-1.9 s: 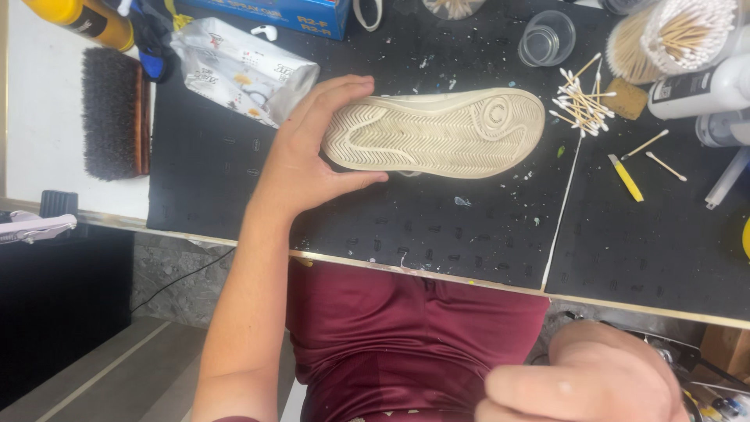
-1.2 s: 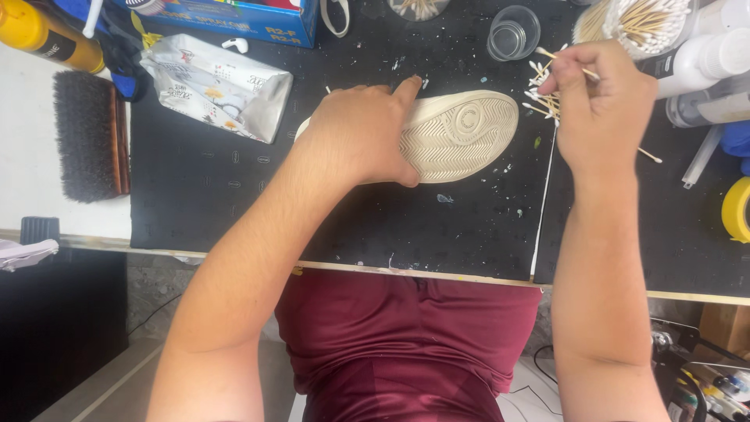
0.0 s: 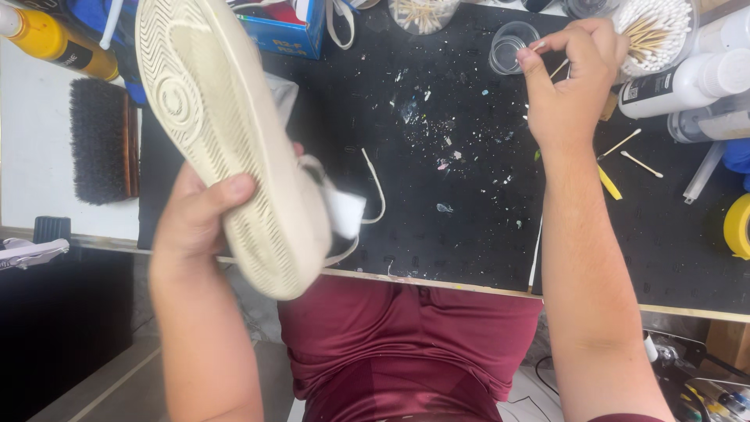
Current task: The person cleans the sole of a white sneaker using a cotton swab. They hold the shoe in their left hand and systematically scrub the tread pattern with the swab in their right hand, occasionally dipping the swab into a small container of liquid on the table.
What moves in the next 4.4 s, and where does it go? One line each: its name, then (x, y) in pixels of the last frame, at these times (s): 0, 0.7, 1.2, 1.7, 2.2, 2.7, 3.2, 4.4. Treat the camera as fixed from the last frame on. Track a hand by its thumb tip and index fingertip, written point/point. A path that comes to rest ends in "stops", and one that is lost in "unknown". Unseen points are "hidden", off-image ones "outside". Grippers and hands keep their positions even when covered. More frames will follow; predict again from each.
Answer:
white sneaker: (234, 141) (330, 84) (338, 93) (340, 93) (337, 94) (336, 95) (338, 96) (332, 95)
wooden cotton swab: (537, 48) (470, 140) (439, 135) (422, 122) (424, 123) (433, 137) (437, 152) (474, 110)
left hand: (248, 181)/(268, 127) (349, 101)/(314, 59) (344, 120)/(307, 62) (347, 124)/(318, 62) (345, 120)/(318, 65) (341, 123)/(314, 68) (343, 124)/(313, 66) (336, 127)/(307, 68)
right hand: (521, 58)/(537, 59) (476, 147)/(487, 136) (440, 138)/(433, 134) (414, 129)/(416, 120) (414, 131)/(418, 124) (420, 145)/(424, 141) (426, 155)/(429, 149) (462, 114)/(465, 112)

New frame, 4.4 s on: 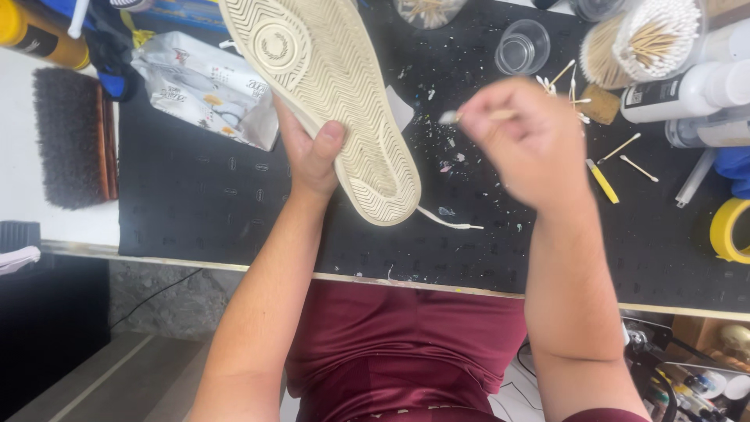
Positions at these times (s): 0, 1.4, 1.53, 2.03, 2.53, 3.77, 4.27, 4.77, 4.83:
wooden cotton swab: (483, 115) (438, 140) (428, 138) (442, 157) (439, 169) (458, 15) hidden hidden hidden
right hand: (470, 119)/(473, 117) (424, 141)/(426, 140) (421, 141)/(424, 140) (430, 153)/(431, 153) (432, 166)/(434, 165) (459, 30)/(467, 36) (560, 116)/(574, 102) (577, 107)/(581, 96) (577, 109)/(580, 100)

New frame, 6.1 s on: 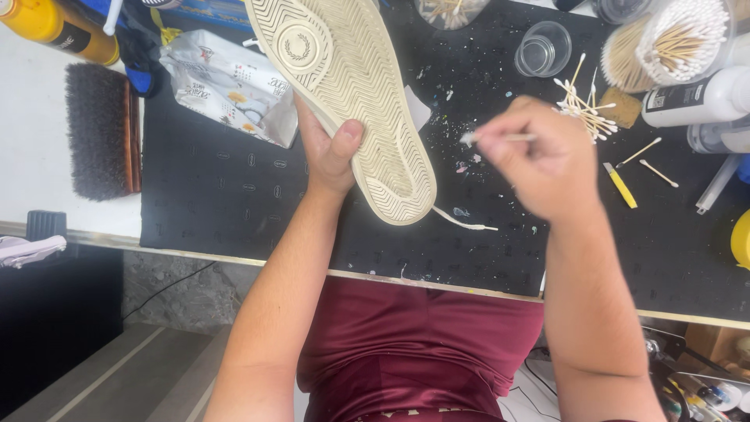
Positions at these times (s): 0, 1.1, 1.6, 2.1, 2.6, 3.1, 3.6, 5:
white sneaker: (348, 94) (348, 93) (351, 93) (350, 91) (336, 91) (347, 44) (354, 45) (353, 35)
wooden cotton swab: (498, 138) (458, 161) (458, 167) (460, 154) (576, 47) (474, 135) (462, 138) (458, 128)
left hand: (354, 129)/(327, 59) (357, 125)/(330, 56) (358, 124)/(327, 56) (355, 124)/(323, 56) (367, 138)/(313, 77) (349, 85)/(315, 11) (355, 82)/(314, 7) (346, 63)/(327, 5)
right hand: (487, 136)/(489, 133) (445, 163)/(447, 157) (444, 166)/(447, 162) (453, 155)/(456, 149) (561, 46)/(566, 46) (460, 132)/(463, 136) (447, 140)/(452, 141) (441, 129)/(447, 131)

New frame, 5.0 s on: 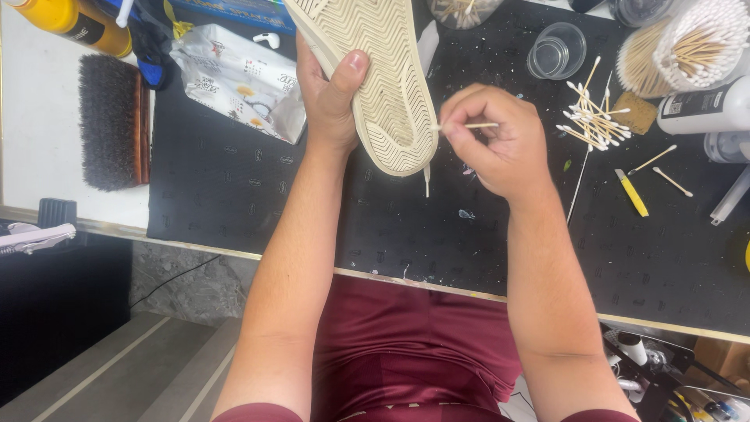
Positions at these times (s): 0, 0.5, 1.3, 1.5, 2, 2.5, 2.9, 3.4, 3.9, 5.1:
white sneaker: (366, 33) (365, 31) (364, 37) (363, 37) (358, 38) (342, 46) stops
wooden cotton swab: (466, 127) (465, 139) (467, 124) (466, 142) (483, 128) (576, 62) (521, 108) (472, 128) (470, 134) (469, 140)
left hand: (358, 60)/(342, 4) (356, 60)/(342, 3) (354, 61)/(343, 9) (352, 61)/(344, 9) (351, 61)/(344, 8) (343, 74)/(321, 20) (346, 76)/(305, 25) (341, 72)/(306, 26) (342, 71)/(301, 21) (342, 69)/(299, 21)
right hand: (449, 128)/(455, 129) (448, 137)/(453, 137) (449, 129)/(453, 132) (450, 139)/(454, 141) (471, 121)/(476, 122) (569, 59)/(575, 61) (517, 101)/(516, 104) (457, 130)/(462, 130) stops

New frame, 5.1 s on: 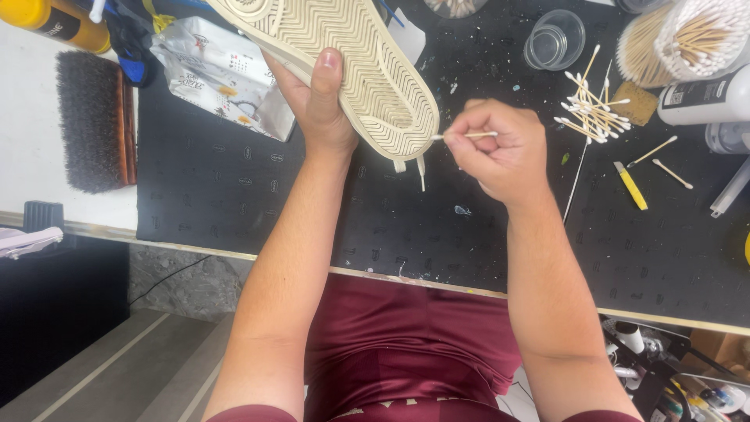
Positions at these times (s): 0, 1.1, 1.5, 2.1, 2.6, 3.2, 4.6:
white sneaker: (326, 39) (329, 41) (325, 41) (328, 37) (323, 40) (324, 39) (301, 94)
wooden cotton swab: (465, 135) (467, 124) (465, 120) (465, 121) (463, 135) (463, 123) (533, 90)
left hand: (330, 62)/(284, 10) (330, 63)/(286, 10) (329, 63)/(285, 13) (330, 60)/(289, 11) (328, 64)/(285, 12) (328, 65)/(284, 10) (330, 139)/(292, 86)
right hand: (450, 128)/(457, 130) (453, 124)/(458, 126) (451, 122)/(456, 125) (453, 122)/(457, 122) (450, 133)/(453, 133) (451, 127)/(454, 125) (539, 91)/(529, 98)

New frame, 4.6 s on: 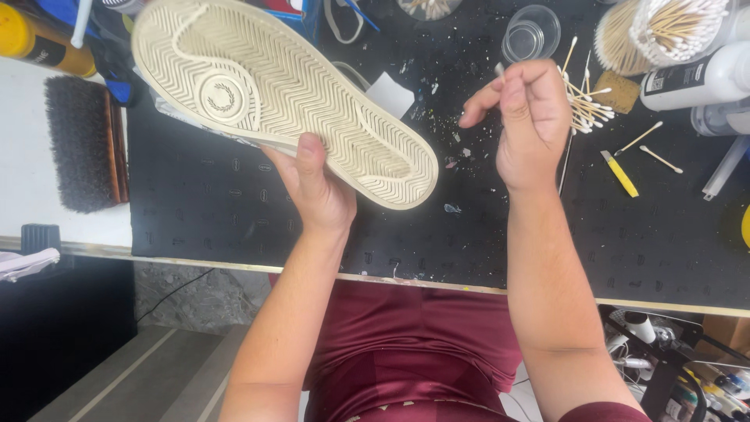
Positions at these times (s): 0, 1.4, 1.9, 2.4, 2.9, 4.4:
white sneaker: (281, 103) (307, 143) (321, 124) stops
wooden cotton swab: (506, 82) (501, 116) (490, 128) (476, 113) (475, 112) (472, 125)
left hand: (311, 144)/(273, 95) (335, 177)/(329, 147) (400, 183)/(398, 87) (413, 171)/(399, 81) stops
right hand: (511, 83)/(503, 90) (504, 120)/(526, 121) (495, 129)/(491, 126) (465, 116)/(469, 113) (462, 117)/(468, 115) (460, 125)/(463, 126)

